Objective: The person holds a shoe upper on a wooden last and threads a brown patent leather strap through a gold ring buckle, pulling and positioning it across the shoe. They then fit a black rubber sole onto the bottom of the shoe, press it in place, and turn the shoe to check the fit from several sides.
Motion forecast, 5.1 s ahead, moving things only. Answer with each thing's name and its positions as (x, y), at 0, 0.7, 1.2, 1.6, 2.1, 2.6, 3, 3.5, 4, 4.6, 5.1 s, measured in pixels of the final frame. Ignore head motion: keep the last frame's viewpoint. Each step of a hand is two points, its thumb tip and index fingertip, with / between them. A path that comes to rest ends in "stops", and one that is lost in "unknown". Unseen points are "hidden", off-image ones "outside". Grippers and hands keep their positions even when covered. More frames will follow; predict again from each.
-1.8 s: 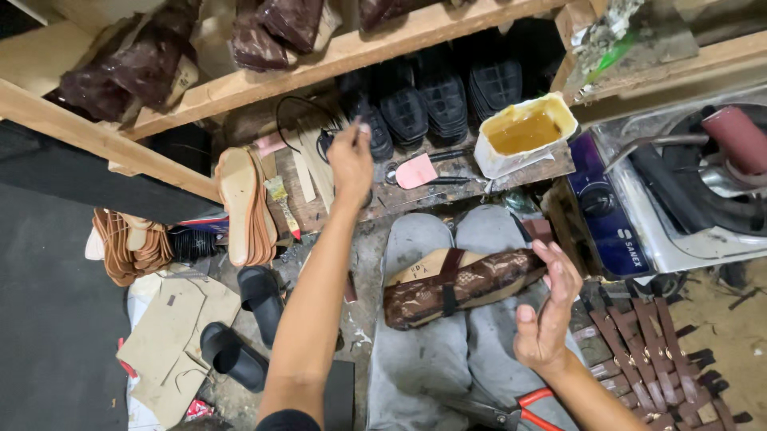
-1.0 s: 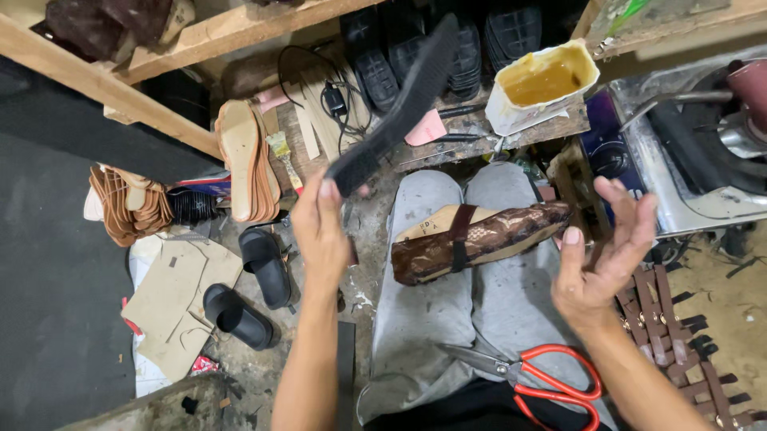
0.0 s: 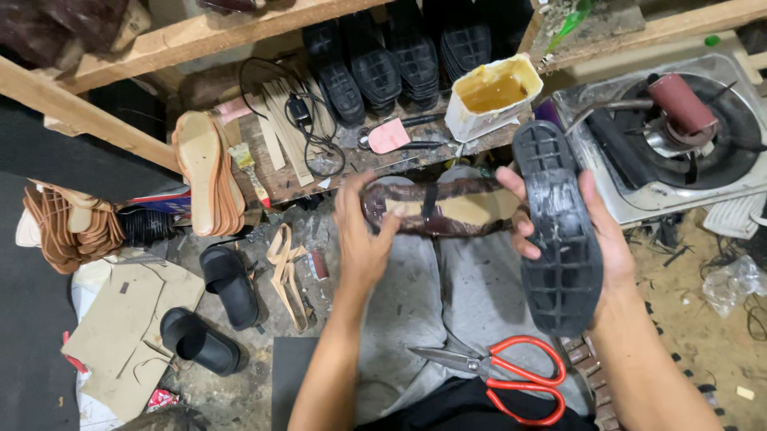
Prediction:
brown lace shoe upper on a wooden last: (443, 207) (437, 187) (436, 177) (435, 197) (444, 225) (438, 216) (423, 206) (426, 205) (426, 207) (448, 215) (447, 216)
black rubber sole: (556, 227) (561, 206) (562, 220) (572, 217) (551, 207) (516, 208) (458, 219) (445, 223) (446, 222) (454, 236) (453, 239)
left hand: (403, 214)/(369, 177) (377, 160)/(375, 158) (377, 146)/(365, 157) (396, 202)/(372, 157) (405, 250)/(378, 211) (394, 228)/(373, 191) (337, 232)/(375, 195) (334, 239)/(377, 199) (405, 233)/(379, 205) (401, 249)/(377, 214) (395, 250)/(376, 214)
right hand: (597, 176)/(528, 158) (594, 168)/(557, 142) (605, 164)/(523, 158) (617, 161)/(536, 150) (523, 230)/(617, 143) (503, 238)/(582, 131) (440, 249)/(446, 167) (425, 254)/(420, 176) (426, 257)/(418, 181) (521, 233)/(592, 177) (517, 230)/(575, 169)

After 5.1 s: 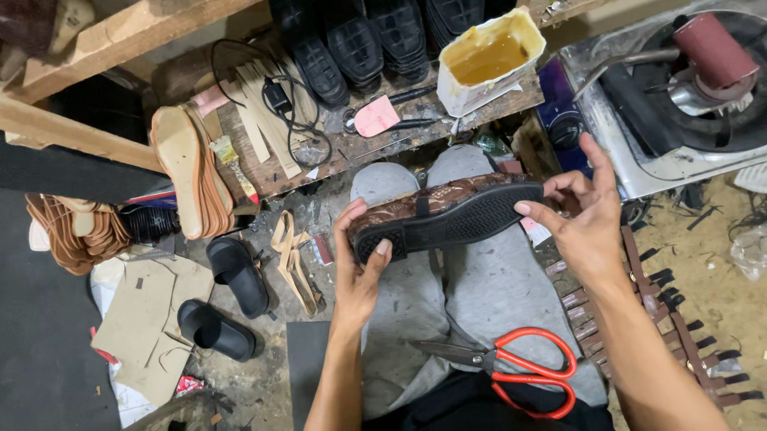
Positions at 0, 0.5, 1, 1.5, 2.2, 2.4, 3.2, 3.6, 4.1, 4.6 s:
brown lace shoe upper on a wooden last: (443, 199) (442, 198) (444, 215) (443, 215) (441, 212) (440, 212) (424, 224) (451, 249) (577, 224) (551, 219)
black rubber sole: (449, 225) (450, 223) (450, 250) (446, 252) (446, 252) (445, 251) (435, 262) (463, 306) (502, 283) (537, 262)
left hand: (388, 242)/(363, 205) (400, 262)/(374, 210) (387, 276)/(375, 228) (381, 270)/(347, 206) (381, 269)/(328, 192) (379, 272)/(327, 190) (395, 307)/(326, 234) (479, 314)/(419, 246) (591, 310)/(572, 250) (463, 256)/(465, 235)
right hand: (521, 209)/(585, 137) (519, 199)/(588, 121) (539, 229)/(590, 160) (546, 227)/(592, 163) (547, 224)/(592, 159) (546, 224)/(589, 155) (523, 203)/(554, 131) (512, 219)/(530, 139) (600, 248)/(742, 156) (628, 258)/(757, 193)

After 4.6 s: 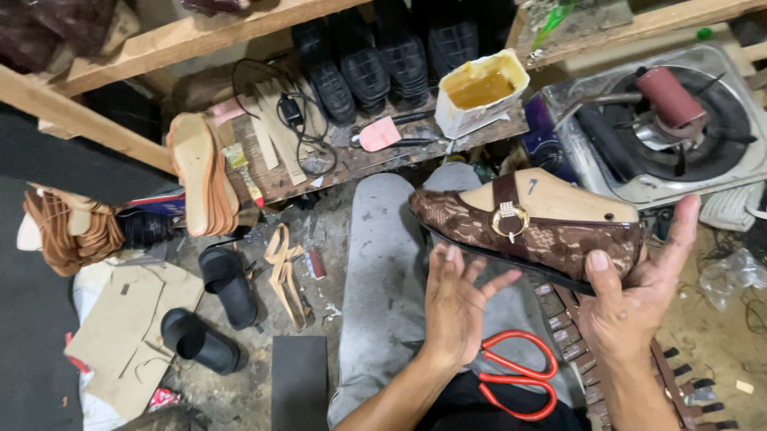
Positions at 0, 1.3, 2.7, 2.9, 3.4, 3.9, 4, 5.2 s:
brown lace shoe upper on a wooden last: (530, 225) (381, 224) (374, 216) (372, 219) (366, 219) (378, 225) (376, 224) (372, 223)
left hand: (452, 258)/(455, 241) (345, 205)/(351, 195) (342, 208)/(378, 180) (339, 213)/(374, 184) (328, 211)/(371, 188) (345, 210)/(395, 195) (344, 207)/(394, 193) (335, 207)/(386, 190)
right hand: (593, 257)/(694, 206) (476, 240)/(477, 198) (463, 159)/(462, 129) (466, 160)/(464, 136) (456, 163)/(450, 142) stops

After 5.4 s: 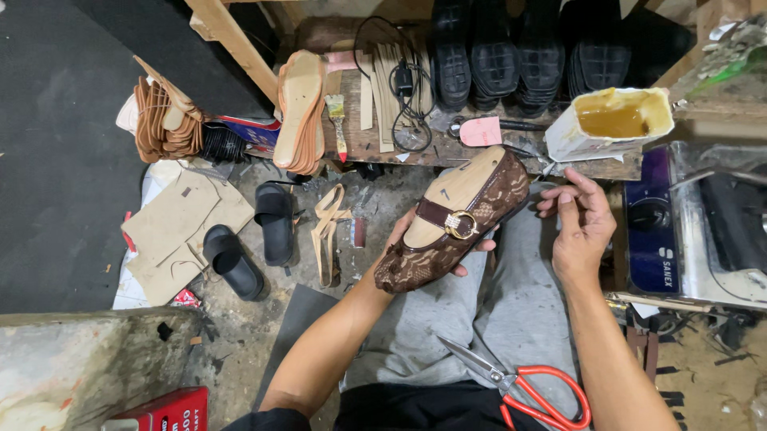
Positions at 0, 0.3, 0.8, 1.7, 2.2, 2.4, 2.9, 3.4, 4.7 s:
brown lace shoe upper on a wooden last: (454, 220) (453, 221) (454, 221) (454, 222) (454, 222) (453, 222) (451, 224) (452, 223) (461, 206)

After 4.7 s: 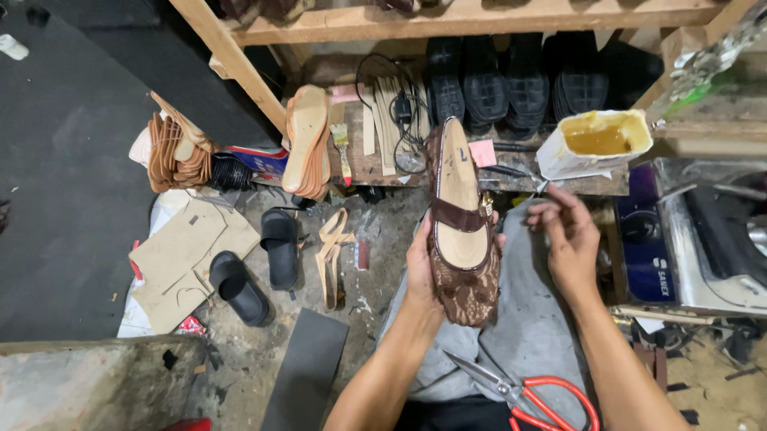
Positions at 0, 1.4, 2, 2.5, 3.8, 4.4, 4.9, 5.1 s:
brown lace shoe upper on a wooden last: (461, 223) (455, 185) (430, 191) (429, 195) (499, 247) (531, 247) stops
black rubber sole: hidden (425, 214) (382, 210) hidden hidden (515, 280) (522, 290) (518, 294)
left hand: (426, 212)/(473, 201) (492, 229)/(404, 179) (429, 221)/(379, 192) (381, 199)/(436, 155) (470, 269)/(454, 194) (453, 255)/(435, 210) (447, 264)/(437, 232) (446, 268)/(436, 234)
right hand: (549, 208)/(548, 188) (542, 337)/(550, 298) (549, 327)/(554, 290) (538, 328)/(544, 294) (557, 314)/(592, 243) (643, 278)/(649, 229) (663, 276)/(653, 237) (664, 276)/(652, 237)

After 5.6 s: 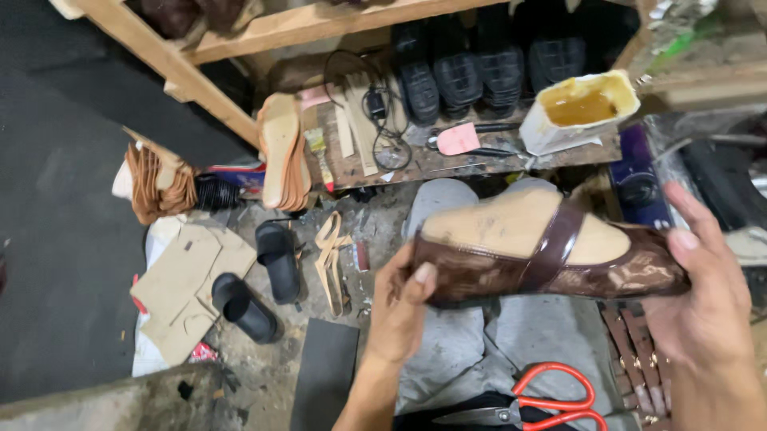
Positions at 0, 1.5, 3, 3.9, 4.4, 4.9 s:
brown lace shoe upper on a wooden last: (542, 249) (557, 270) (534, 263) (550, 277) (631, 239) (585, 246)
black rubber sole: (533, 298) (507, 254) (484, 247) (479, 218) (415, 257) (429, 265)
left hand: (434, 271)/(442, 237) (508, 321)/(507, 289) (499, 314)/(475, 264) (434, 262)/(450, 240) (389, 271)/(389, 244) (404, 285)/(405, 263)
right hand: (682, 233)/(666, 196) (579, 315)/(545, 267) (541, 322)/(577, 231) (590, 289)/(570, 221) (709, 272)/(637, 206) (647, 266)/(592, 208)

